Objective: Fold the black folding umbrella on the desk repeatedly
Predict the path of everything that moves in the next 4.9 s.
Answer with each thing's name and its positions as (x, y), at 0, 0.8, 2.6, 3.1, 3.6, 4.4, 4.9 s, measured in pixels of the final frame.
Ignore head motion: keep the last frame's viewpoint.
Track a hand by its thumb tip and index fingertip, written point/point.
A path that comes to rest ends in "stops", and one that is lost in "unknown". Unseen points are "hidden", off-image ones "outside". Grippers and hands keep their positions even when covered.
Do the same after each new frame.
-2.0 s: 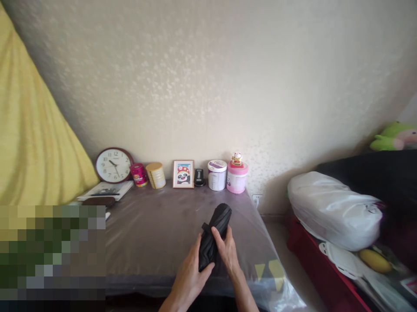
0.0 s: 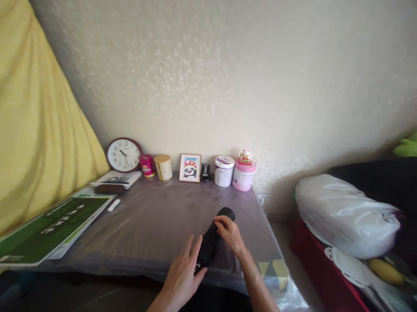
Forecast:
black folding umbrella: (214, 237) (214, 235) (227, 227) (224, 226) (221, 226) (226, 236) (231, 240)
left hand: (200, 266)/(200, 237) (196, 270)/(204, 238) (204, 257)/(206, 237) (208, 265)/(200, 262) (216, 254)/(211, 252) (211, 264)/(212, 240) (207, 269)/(213, 238)
right hand: (217, 222)/(213, 220) (222, 232)/(221, 233) (254, 244)/(249, 240) unknown

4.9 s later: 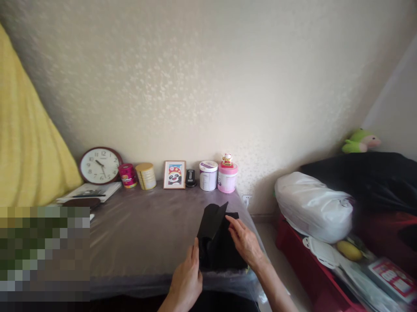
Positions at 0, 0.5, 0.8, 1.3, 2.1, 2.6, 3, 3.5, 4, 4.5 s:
left hand: (192, 272)/(198, 240) (189, 283)/(202, 247) (189, 284)/(203, 253) (198, 269)/(201, 247) (195, 272)/(207, 244) (195, 274)/(206, 245) (194, 272)/(203, 239) (196, 270)/(202, 239) (194, 275)/(202, 239) (195, 275)/(201, 244)
right hand: (233, 228)/(226, 217) (215, 215)/(208, 213) (204, 221)/(198, 222) (199, 223)/(196, 222) (200, 218)/(199, 221) (202, 221)/(199, 223) (226, 211)/(226, 207) (238, 231)/(238, 228) (222, 229)/(221, 224) (200, 225)/(202, 222)

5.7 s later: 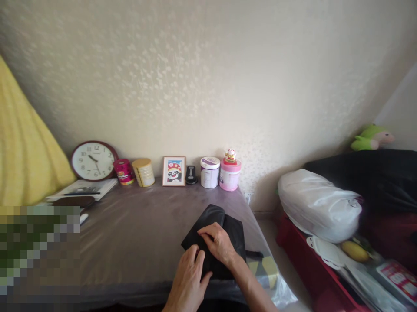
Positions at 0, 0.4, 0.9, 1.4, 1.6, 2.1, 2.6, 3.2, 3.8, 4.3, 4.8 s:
left hand: (204, 269)/(204, 253) (204, 269)/(206, 255) (205, 268)/(205, 245) (206, 271)/(205, 244) (203, 273)/(204, 244) (199, 274)/(203, 245) (199, 275)/(203, 252) (205, 270)/(205, 252) (201, 276)/(209, 244) (198, 277)/(206, 241) (199, 276)/(206, 242)
right hand: (202, 234)/(196, 234) (202, 223)/(199, 224) (205, 220)/(202, 218) (244, 231)/(244, 229) (244, 233)/(242, 232) (231, 225)/(228, 227) (208, 220)/(209, 218) (200, 224)/(196, 226) (203, 232)/(197, 232) (210, 210)/(207, 207) (216, 215)/(212, 210)

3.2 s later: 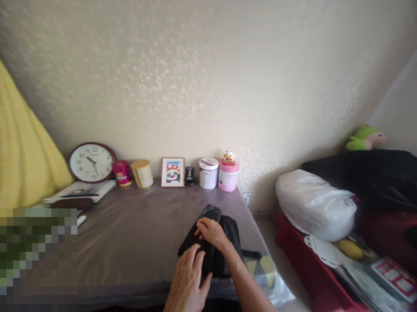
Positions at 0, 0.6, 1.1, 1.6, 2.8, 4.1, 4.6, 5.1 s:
left hand: (204, 270)/(204, 252) (201, 276)/(208, 245) (197, 277)/(205, 241) (198, 277)/(205, 242) (196, 270)/(199, 240) (200, 266)/(202, 250) (192, 272)/(201, 241) (191, 272)/(199, 240)
right hand: (199, 224)/(195, 227) (202, 232)/(196, 233) (209, 211)/(205, 208) (214, 215)/(211, 211) (229, 213)/(228, 221) (197, 218)/(193, 216) (198, 224)/(193, 224) (201, 221)/(196, 220)

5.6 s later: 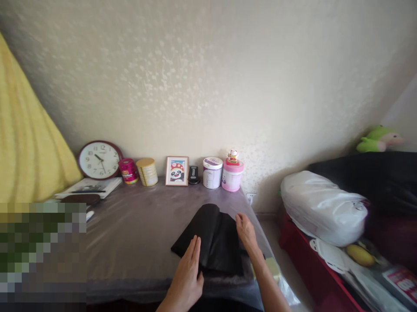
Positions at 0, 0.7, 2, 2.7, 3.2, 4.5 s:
left hand: (195, 272)/(199, 238) (194, 272)/(199, 238) (195, 274)/(200, 246) (193, 281)/(207, 244) (186, 278)/(203, 241) (186, 268)/(194, 232)
right hand: (237, 217)/(234, 216) (237, 222)/(235, 228) (201, 213)/(203, 209) (198, 221)/(193, 220) (211, 206)/(208, 202) (233, 229)/(228, 226)

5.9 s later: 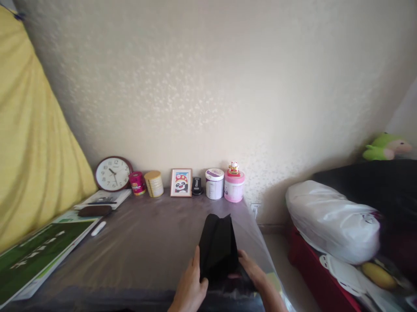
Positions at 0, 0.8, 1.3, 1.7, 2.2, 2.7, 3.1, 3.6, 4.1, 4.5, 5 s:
left hand: (201, 279)/(197, 246) (201, 285)/(203, 249) (204, 290)/(206, 259) (206, 283)/(209, 257) (208, 288)/(210, 253) (203, 289)/(207, 256) (202, 286)/(207, 256) (204, 284)/(206, 256) (203, 289)/(205, 256) (203, 287)/(205, 261) (210, 281)/(212, 258)
right hand: (231, 258)/(228, 252) (230, 230)/(229, 234) (208, 229)/(208, 227) (206, 230)/(202, 233) (204, 235)/(202, 239) (210, 221)/(207, 220) (223, 221)/(222, 216) (240, 240)/(241, 241) (219, 227)/(218, 229) (207, 230)/(208, 225) (202, 233)/(199, 235)

